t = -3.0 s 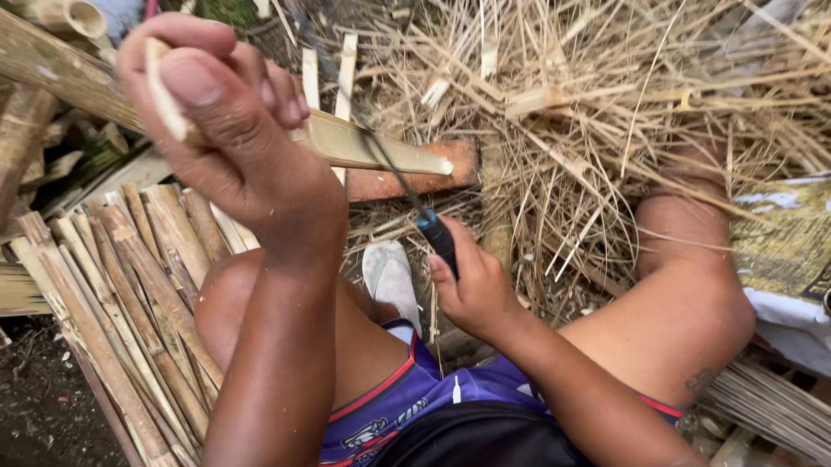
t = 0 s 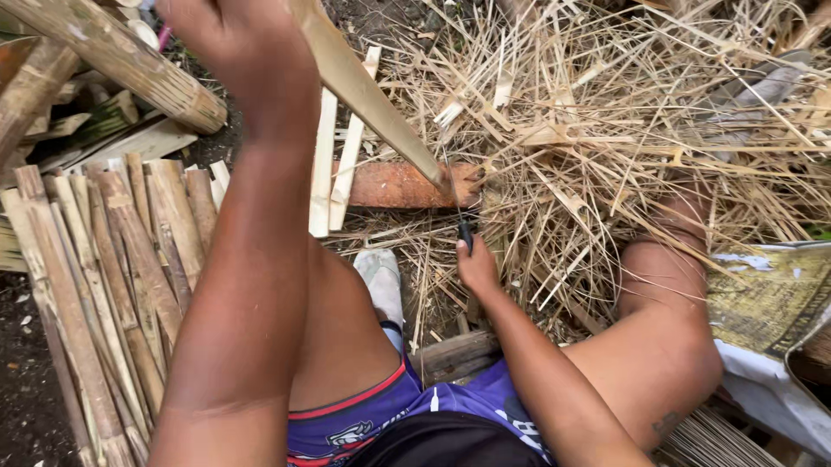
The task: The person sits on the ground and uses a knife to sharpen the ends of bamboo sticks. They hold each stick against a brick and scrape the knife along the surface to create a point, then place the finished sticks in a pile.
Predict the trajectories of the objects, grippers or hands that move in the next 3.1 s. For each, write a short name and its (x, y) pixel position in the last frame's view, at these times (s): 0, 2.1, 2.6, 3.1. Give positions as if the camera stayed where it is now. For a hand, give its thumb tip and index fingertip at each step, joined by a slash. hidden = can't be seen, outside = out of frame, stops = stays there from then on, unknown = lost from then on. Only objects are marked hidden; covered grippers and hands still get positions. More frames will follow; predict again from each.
flat bamboo stick: (353, 84) hidden hidden (431, 104)
knife with black and blue handle: (457, 208) (470, 198) (454, 168) (476, 193)
right hand: (460, 240)/(467, 239) (477, 238)/(482, 256) (453, 218)/(458, 229) (479, 238)/(482, 253)

